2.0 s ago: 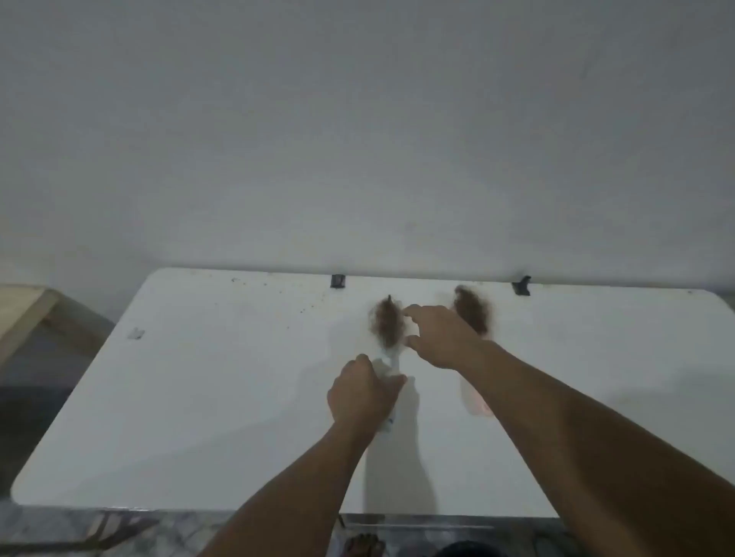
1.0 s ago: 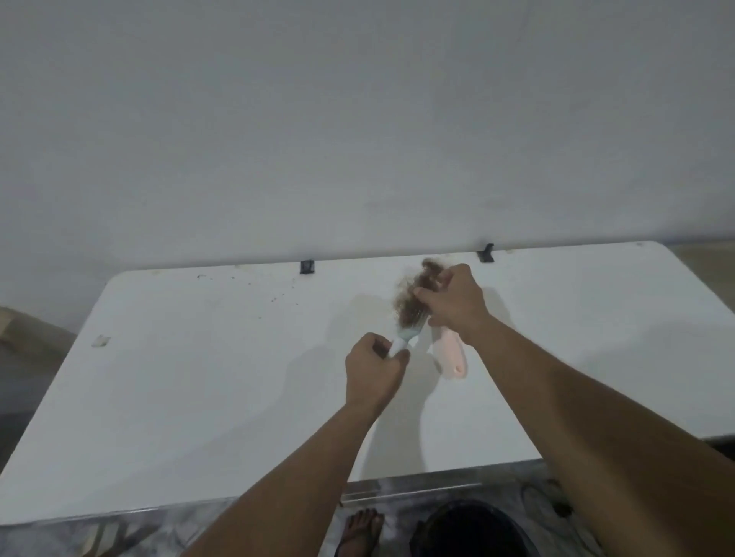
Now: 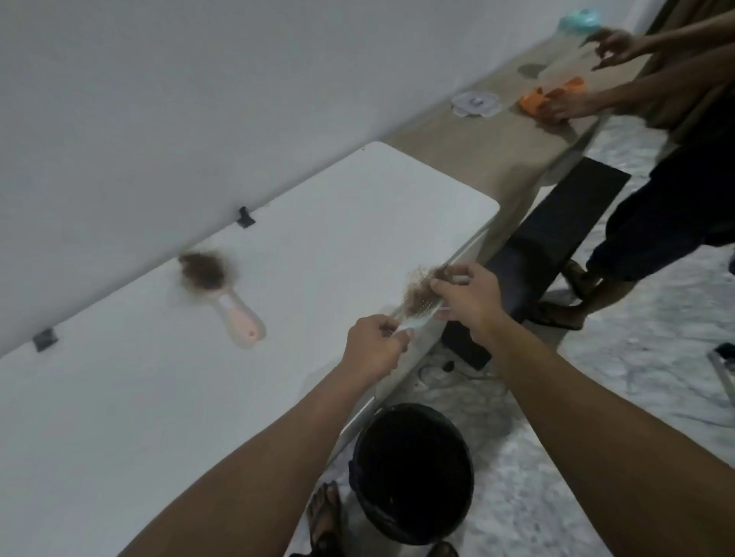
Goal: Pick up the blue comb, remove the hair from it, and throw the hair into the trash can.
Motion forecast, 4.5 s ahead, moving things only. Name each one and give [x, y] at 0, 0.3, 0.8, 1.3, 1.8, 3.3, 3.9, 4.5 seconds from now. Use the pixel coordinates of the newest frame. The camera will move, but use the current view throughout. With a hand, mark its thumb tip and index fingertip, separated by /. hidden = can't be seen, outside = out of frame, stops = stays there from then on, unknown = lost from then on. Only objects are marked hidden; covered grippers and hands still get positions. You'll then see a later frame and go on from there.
light blue comb: [399, 316] [445, 358] [433, 422] [405, 461] [402, 458] [405, 446] [404, 439] [402, 427]
wispy brown hair clump: [424, 293] [470, 339] [455, 407] [420, 455] [417, 467] [419, 442] stops
left hand: [410, 329]/[402, 334] [450, 369]/[446, 371] [433, 429]/[428, 427] [414, 458]/[399, 467] [414, 467]/[395, 465] [422, 442]/[399, 452] [416, 442]/[402, 443] [414, 425]/[406, 428]
right hand: [431, 282]/[443, 275] [480, 330]/[492, 327] [461, 404]/[469, 400] [432, 455]/[434, 448] [429, 466]/[433, 456] [431, 443]/[434, 431] [457, 438]/[456, 436] [435, 460]/[430, 458]

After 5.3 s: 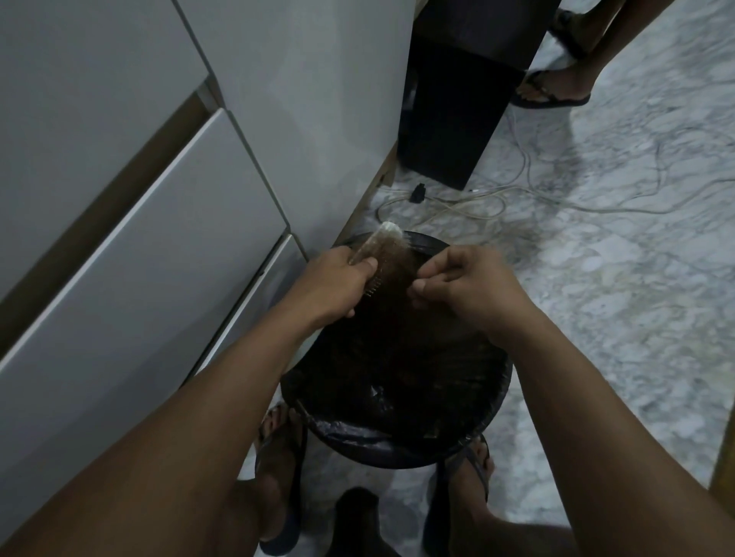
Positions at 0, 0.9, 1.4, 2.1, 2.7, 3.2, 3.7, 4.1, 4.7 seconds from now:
light blue comb: [361, 264] [356, 275] [356, 261] [371, 276] [373, 286] [370, 280] [362, 272] [363, 270] [370, 258]
wispy brown hair clump: [395, 268] [392, 262] [397, 262] [410, 280] [411, 286] [409, 282] [408, 281] [406, 285] [407, 276]
left hand: [373, 254]/[371, 271] [380, 254]/[377, 269] [377, 246]/[373, 258] [401, 277]/[392, 287] [398, 273]/[381, 293] [396, 267]/[377, 289] [386, 263]/[370, 283] [388, 267]/[372, 280] [392, 257]/[394, 258]
right hand: [415, 288]/[422, 277] [422, 281]/[434, 265] [437, 263]/[440, 262] [431, 255]/[427, 249] [425, 257]/[420, 249] [420, 264]/[415, 244] [441, 273]/[436, 240] [425, 264]/[423, 258] [406, 271]/[422, 251]

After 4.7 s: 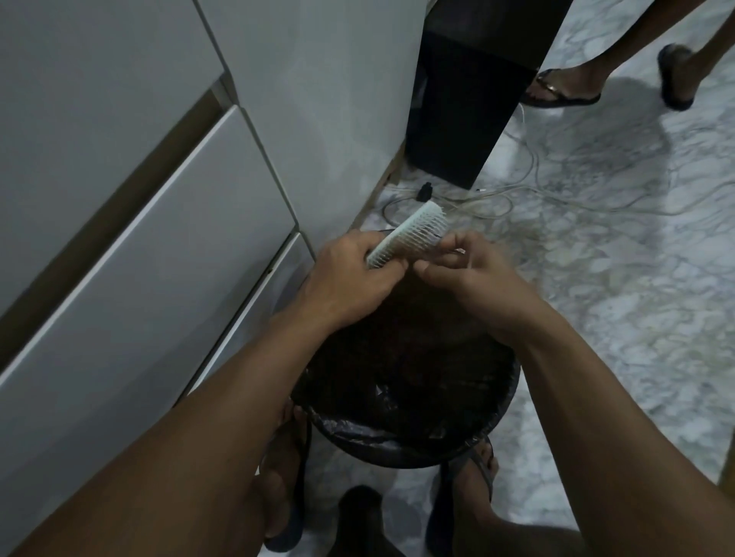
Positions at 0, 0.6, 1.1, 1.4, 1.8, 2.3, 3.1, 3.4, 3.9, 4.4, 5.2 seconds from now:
light blue comb: [380, 257] [360, 247] [379, 261] [365, 263] [371, 268] [367, 274] [375, 280] [381, 272] [367, 258] [388, 266] [385, 268]
wispy brown hair clump: [417, 276] [411, 284] [413, 283] [410, 279] [408, 282] [406, 285] [414, 293] [419, 296] [418, 298] [418, 311] [421, 313]
left hand: [402, 256]/[404, 258] [378, 237]/[365, 246] [398, 262]/[404, 258] [382, 241]/[385, 258] [390, 253]/[405, 261] [376, 254]/[381, 273] [374, 270]/[398, 261] [384, 264]/[403, 257] [372, 244]/[385, 243] [395, 259]/[409, 248] [389, 257]/[400, 260]
right hand: [416, 270]/[432, 251] [437, 272]/[443, 275] [414, 277]/[428, 262] [415, 290]/[422, 283] [410, 277]/[425, 264] [420, 283]/[418, 269] [413, 277]/[406, 265] [418, 270]/[421, 259] [411, 283]/[408, 279] [407, 263]/[436, 262] [410, 262]/[412, 274]

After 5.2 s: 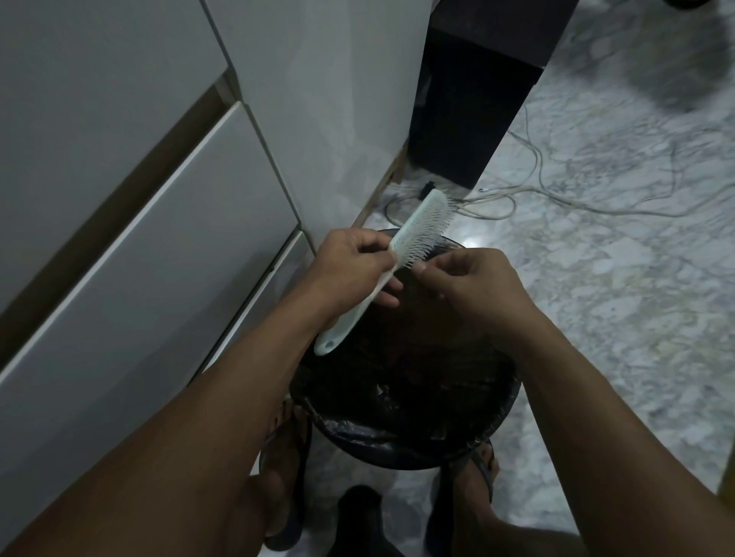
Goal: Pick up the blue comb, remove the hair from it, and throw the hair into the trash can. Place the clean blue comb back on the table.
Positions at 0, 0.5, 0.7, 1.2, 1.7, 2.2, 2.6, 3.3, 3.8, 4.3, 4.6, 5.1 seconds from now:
light blue comb: [388, 268] [369, 261] [368, 265] [342, 252] [366, 263] [367, 268] [357, 257] [380, 294] [381, 320] [394, 243] hidden hidden
wispy brown hair clump: [425, 314] [432, 342] [442, 366] [444, 371] [438, 362] [431, 371] [443, 403] [423, 389] [423, 389] hidden hidden hidden
left hand: [393, 256]/[403, 259] [369, 247]/[382, 252] [369, 251]/[378, 256] [338, 256]/[340, 244] [369, 261]/[372, 262] [368, 257]/[369, 256] [352, 238]/[355, 240] [393, 308]/[386, 285] [390, 336]/[391, 308] [458, 223]/[436, 107] unknown
right hand: [414, 261]/[415, 274] [415, 303]/[424, 325] [422, 335]/[432, 354] [429, 326]/[436, 345] [415, 294]/[418, 312] [422, 310]/[424, 332] [426, 359]/[419, 367] [430, 300]/[436, 286] [434, 290]/[443, 281] [525, 67]/[526, 78] unknown

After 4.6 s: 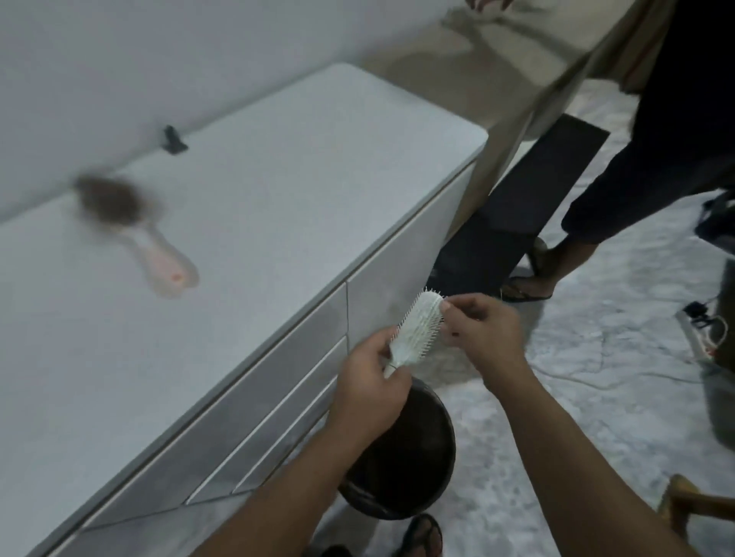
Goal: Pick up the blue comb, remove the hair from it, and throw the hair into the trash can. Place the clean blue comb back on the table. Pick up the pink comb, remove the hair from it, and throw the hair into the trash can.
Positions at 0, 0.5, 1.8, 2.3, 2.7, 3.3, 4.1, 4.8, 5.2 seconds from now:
light blue comb: [397, 359] [278, 282] [62, 269] [38, 251] [46, 268] [46, 268] [46, 268] hidden hidden
pink comb: [140, 237] [140, 237] [170, 246] [163, 239] [127, 208] [185, 223] [376, 265] [394, 364] [380, 398]
dense dark brown hair clump: [110, 200] [110, 200] [89, 191] [84, 175] [66, 131] [166, 156] [414, 220] [422, 342] [406, 387]
left hand: [407, 367]/[419, 335] [282, 299]/[264, 254] [44, 255]/[7, 257] [21, 235]/outside [90, 194]/[87, 199] [153, 224]/[153, 209] [410, 238]/[393, 249] [418, 353]/[415, 356] [397, 399]/[397, 396]
right hand: [442, 304]/[439, 306] [295, 220]/[307, 202] [85, 221]/[115, 194] [85, 208]/[112, 181] [60, 175]/[105, 144] [161, 144]/[184, 135] [440, 201]/[425, 207] [434, 353]/[438, 345] [415, 397]/[420, 387]

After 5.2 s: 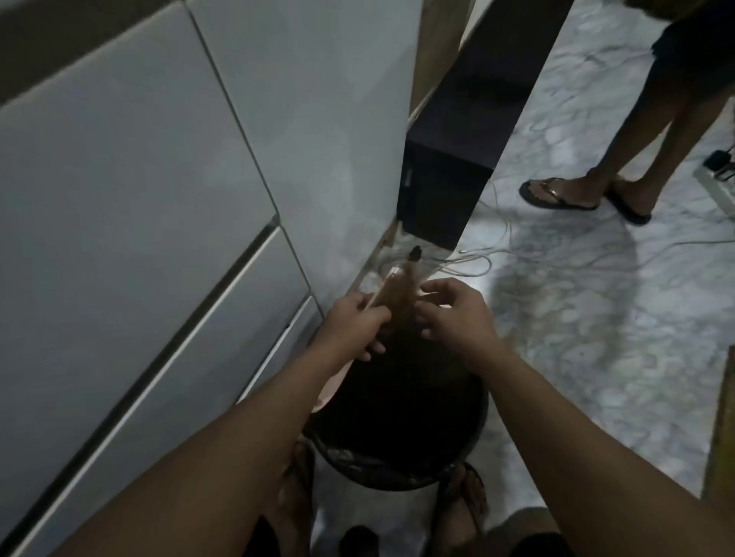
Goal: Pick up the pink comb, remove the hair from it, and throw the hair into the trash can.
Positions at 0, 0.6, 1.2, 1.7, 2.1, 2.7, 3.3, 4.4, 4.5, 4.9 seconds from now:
pink comb: [364, 325] [363, 355] [355, 346] [348, 343] [347, 341] [343, 348] [342, 345] [348, 329] [344, 329] [340, 325]
dense dark brown hair clump: [399, 294] [398, 338] [384, 335] [386, 329] [384, 325] [375, 321] [378, 317] stops
left hand: [388, 313]/[388, 311] [391, 339]/[386, 348] [392, 341]/[373, 352] [374, 322]/[361, 338] [374, 318]/[362, 336] [372, 315]/[365, 339] [361, 314]/[364, 334] [380, 308]/[370, 324] [370, 300]/[362, 322] [365, 292]/[358, 317]
right hand: [415, 305]/[420, 289] [414, 342]/[417, 309] [399, 332]/[395, 310] [426, 313]/[425, 312] [409, 311]/[403, 302] [397, 317]/[387, 305] [389, 334]/[394, 309] [397, 328]/[391, 313] [397, 334]/[397, 318] [405, 349]/[403, 338]

